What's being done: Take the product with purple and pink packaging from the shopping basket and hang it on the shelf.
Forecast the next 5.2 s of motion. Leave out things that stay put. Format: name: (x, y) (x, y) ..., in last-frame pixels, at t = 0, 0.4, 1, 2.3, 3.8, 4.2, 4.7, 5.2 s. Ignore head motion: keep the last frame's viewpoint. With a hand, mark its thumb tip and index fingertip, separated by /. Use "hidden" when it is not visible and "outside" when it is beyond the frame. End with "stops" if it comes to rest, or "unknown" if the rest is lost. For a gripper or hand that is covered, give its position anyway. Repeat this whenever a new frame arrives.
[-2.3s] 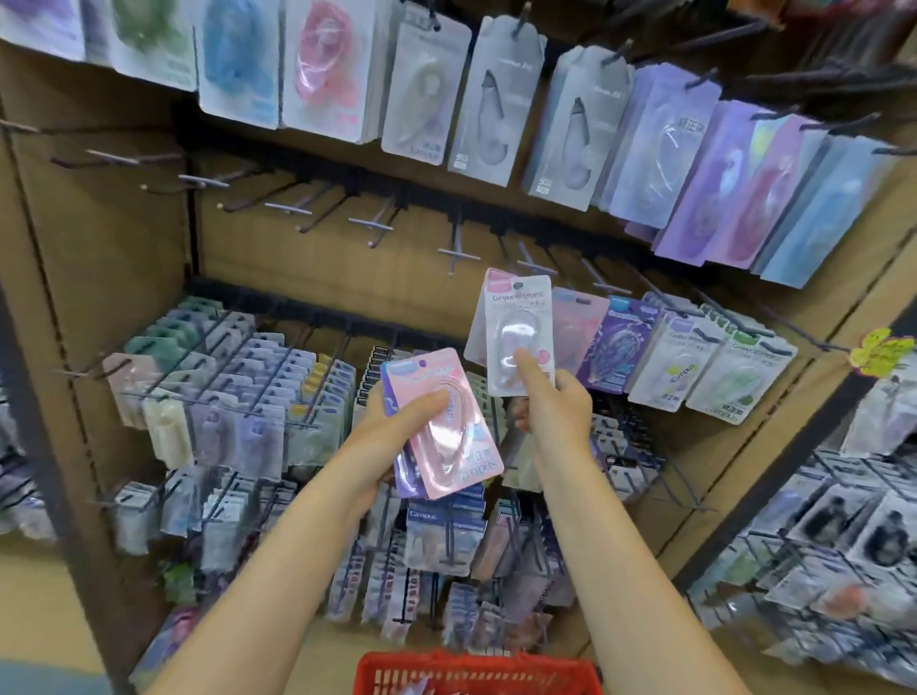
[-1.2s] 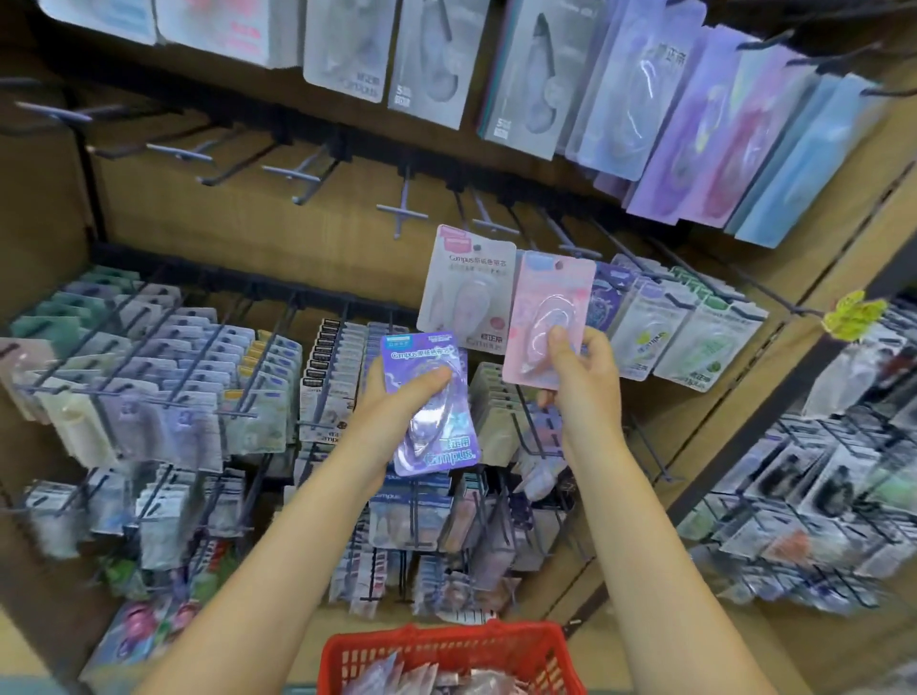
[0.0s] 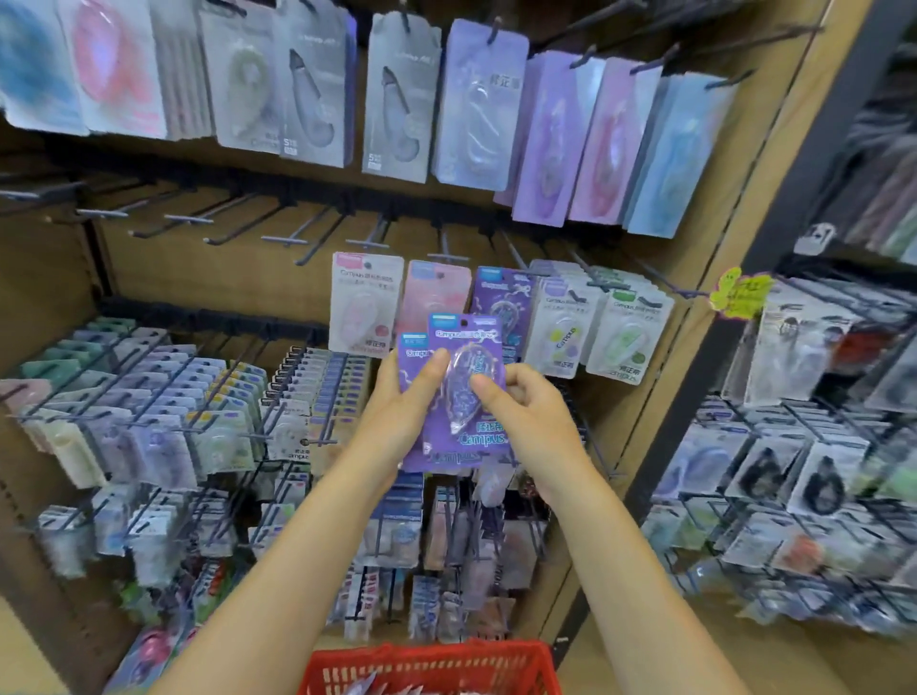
purple correction tape pack: (467, 384) (517, 338) (509, 318) hidden hidden hidden hidden hidden
purple correction tape pack: (413, 401) (440, 391) (438, 392) (508, 328) hidden hidden hidden hidden
purple correction tape pack: hidden hidden hidden (431, 385) (503, 340) (516, 339) (510, 335) (504, 323)
left hand: (444, 352)/(435, 341) (445, 344)/(432, 333) (442, 348)/(437, 348) (430, 360)/(429, 350) (505, 327)/(507, 328) (508, 331)/(503, 327) (500, 330)/(484, 289) (491, 334)/(483, 288)
right hand: (472, 378)/(474, 386) (528, 332)/(529, 332) (513, 355)/(527, 353) (525, 331)/(548, 329) (509, 343)/(509, 345) (525, 337)/(524, 334) (517, 334)/(542, 290) (507, 330)/(525, 285)

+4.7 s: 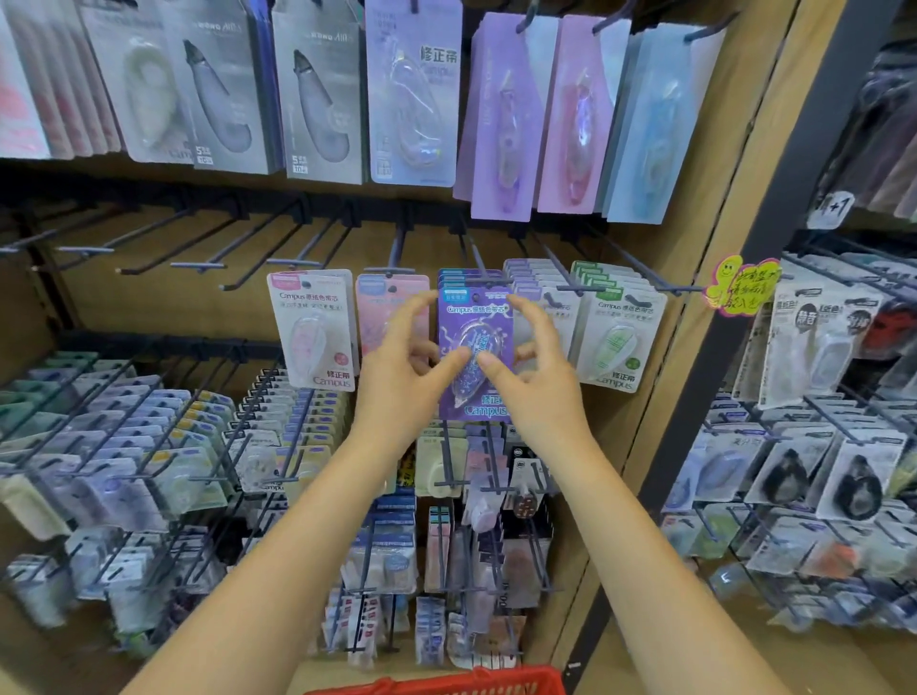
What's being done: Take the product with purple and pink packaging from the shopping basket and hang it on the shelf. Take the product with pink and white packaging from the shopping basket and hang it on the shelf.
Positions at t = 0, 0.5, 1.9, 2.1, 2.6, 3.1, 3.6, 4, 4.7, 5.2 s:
left hand: (464, 347)/(442, 301) (459, 350)/(447, 298) outside outside outside outside outside outside outside outside
right hand: (482, 352)/(509, 298) (476, 344)/(493, 292) outside outside outside outside outside outside outside outside

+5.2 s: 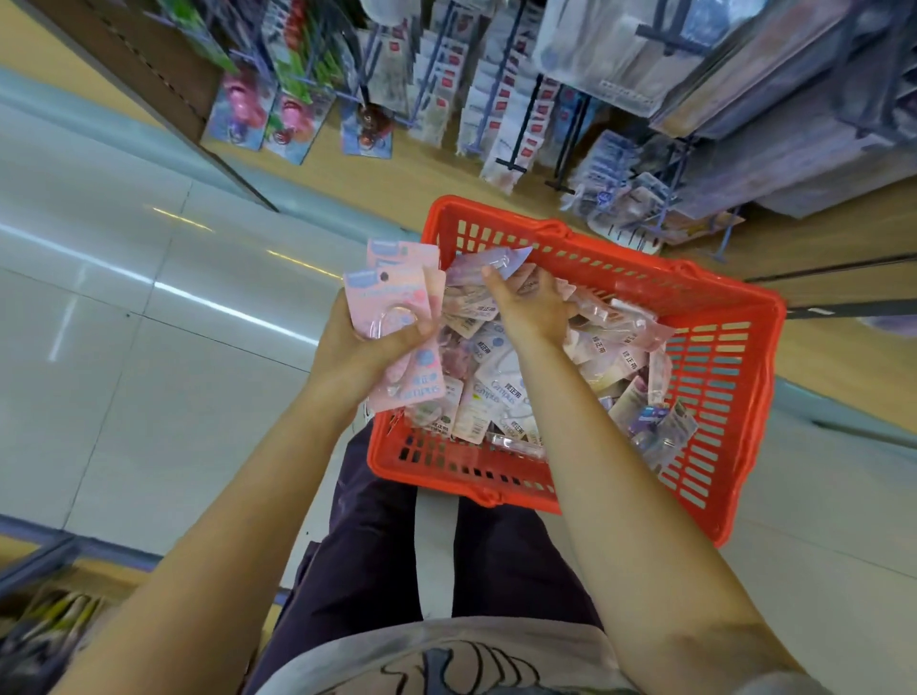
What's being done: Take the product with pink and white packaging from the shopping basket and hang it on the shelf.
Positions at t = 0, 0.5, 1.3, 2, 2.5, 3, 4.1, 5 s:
pink correction tape pack: (396, 337) (392, 337) (414, 352) (542, 390) hidden hidden hidden hidden
pink correction tape pack: (433, 294) (433, 296) (454, 311) hidden hidden hidden hidden hidden
pink correction tape pack: (404, 264) (406, 262) (430, 282) (610, 293) hidden hidden hidden hidden
lavender correction tape pack: (487, 267) (490, 274) (549, 306) (620, 364) hidden hidden hidden hidden
white pack with yellow correction tape: hidden hidden (549, 365) (654, 430) outside hidden hidden hidden
left hand: (435, 328)/(401, 291) (422, 330)/(401, 296) (449, 342)/(438, 311) (614, 371)/(577, 313) unknown
right hand: (495, 267)/(538, 265) (492, 300)/(502, 293) (565, 342)/(556, 340) (710, 388)/(686, 417) unknown

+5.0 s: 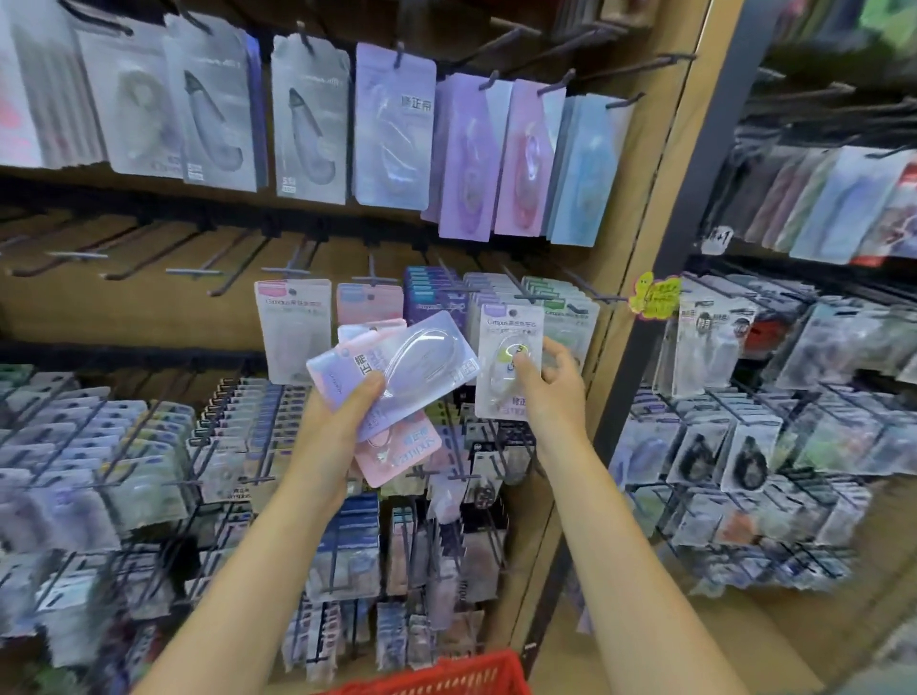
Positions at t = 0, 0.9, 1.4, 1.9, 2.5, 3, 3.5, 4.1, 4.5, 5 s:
pink correction tape pack: (384, 427) (438, 409) (419, 385) (332, 217) (292, 223) (274, 233) (272, 241) (301, 263) (357, 374) (336, 449)
pink correction tape pack: (372, 330) (417, 327) (447, 326) (332, 131) (293, 133) (271, 141) (275, 151) (307, 171) (413, 312) (393, 394)
lavender correction tape pack: (401, 373) (483, 357) (506, 272) (440, 131) (383, 129) (386, 124) (394, 129) stops
white pack with yellow correction tape: (509, 361) (495, 348) stops
left hand: (378, 375)/(377, 350) (458, 358)/(443, 335) (438, 325)/(437, 322) (335, 135)/(330, 145) (297, 161)/(291, 145) (272, 173)/(263, 158) (270, 184)/(261, 169) (317, 206)/(303, 192) (358, 326)/(374, 311) (341, 408)/(348, 386)
right hand: (522, 349)/(530, 336) (510, 343)/(521, 335) (526, 273)/(510, 295) (451, 142)/(443, 157) (383, 135)/(394, 168) (374, 137)/(409, 73) (388, 141)/(401, 74) (391, 156)/(409, 95) (406, 313)/(400, 307) (400, 390)/(396, 409)

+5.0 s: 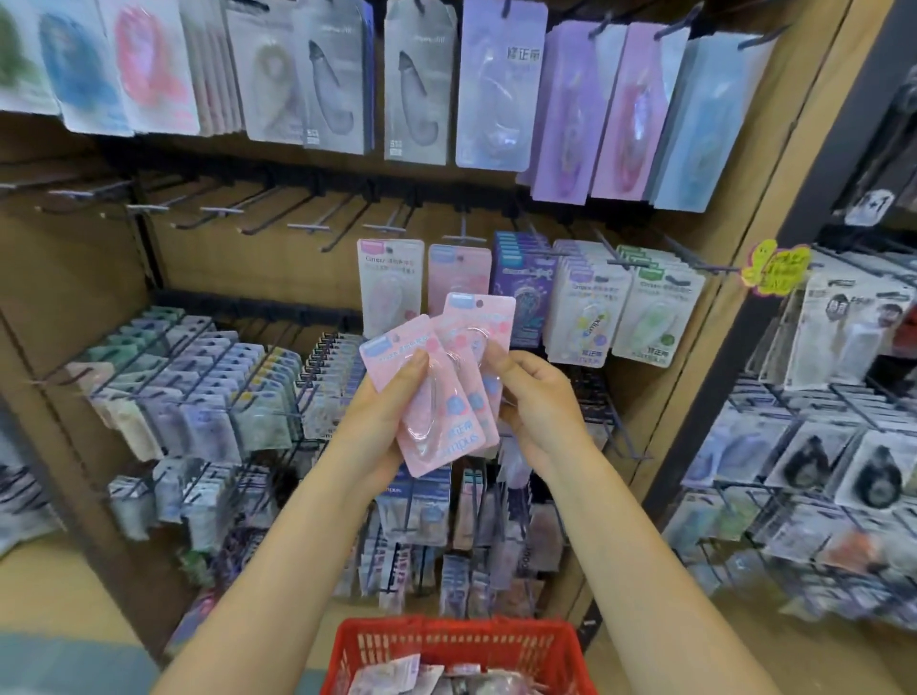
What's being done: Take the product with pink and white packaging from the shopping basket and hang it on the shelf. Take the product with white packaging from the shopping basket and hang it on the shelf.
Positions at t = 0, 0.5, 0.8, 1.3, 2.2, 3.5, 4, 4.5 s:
pink correction tape pack: (423, 397) (357, 371) (368, 365) (400, 368) (384, 348) (460, 303) (458, 304) hidden
pink correction tape pack: (466, 384) (399, 354) (405, 339) (459, 347) (463, 308) hidden hidden hidden
pink correction tape pack: (479, 351) (459, 316) (457, 305) (455, 278) hidden hidden hidden hidden
left hand: (430, 359)/(437, 341) (365, 332)/(371, 316) (378, 332)/(382, 312) (411, 343)/(422, 329) (401, 321)/(401, 310) (450, 309)/(439, 261) (419, 368)/(422, 350) outside/(339, 680)
right hand: (485, 348)/(480, 367) (468, 299)/(462, 310) (464, 285)/(480, 287) (449, 329)/(458, 327) (467, 287)/(479, 287) (465, 305)/(482, 263) (486, 378)/(487, 360) outside/(420, 679)

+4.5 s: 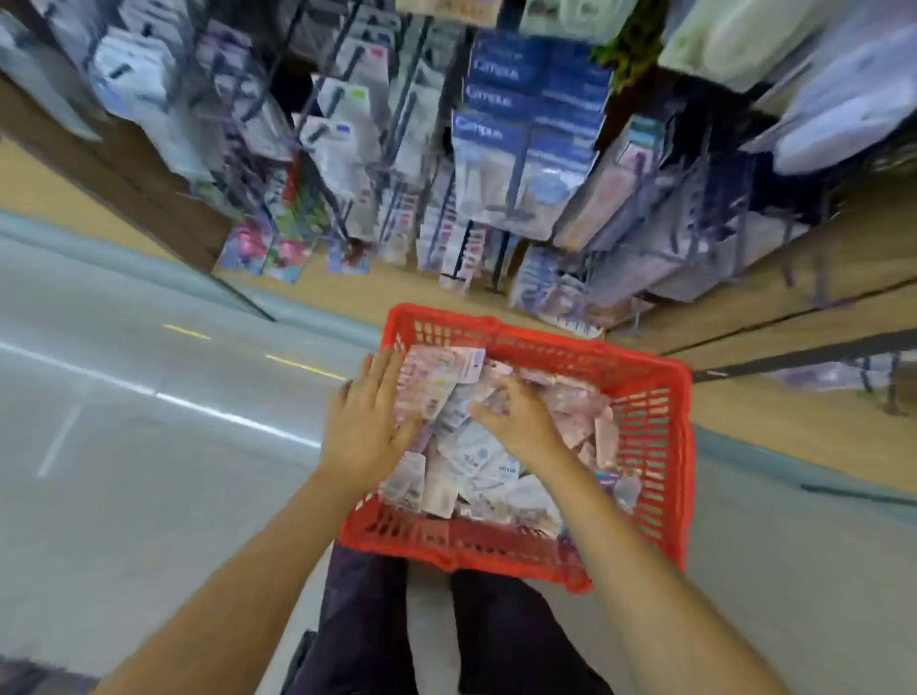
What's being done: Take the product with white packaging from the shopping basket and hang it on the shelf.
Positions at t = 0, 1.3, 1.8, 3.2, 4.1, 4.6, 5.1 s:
white pack with yellow correction tape: (441, 375) (447, 405) (450, 392) (469, 402) hidden hidden hidden
white pack with yellow correction tape: hidden (483, 378) (484, 386) (660, 494) (856, 400) (838, 413) hidden
white pack with yellow correction tape: hidden hidden hidden (644, 407) outside outside outside
white pack with blue correction tape: hidden (479, 434) (479, 434) (569, 490) (765, 443) (881, 439) hidden
left hand: (413, 411)/(392, 365) (458, 397)/(448, 391) (463, 372)/(448, 374) (506, 419)/(474, 355) (810, 449)/(712, 344) outside/(821, 320) unknown
right hand: (468, 403)/(489, 382) (502, 385)/(500, 380) (490, 360)/(499, 381) (660, 453)/(655, 432) outside/(876, 347) outside unknown

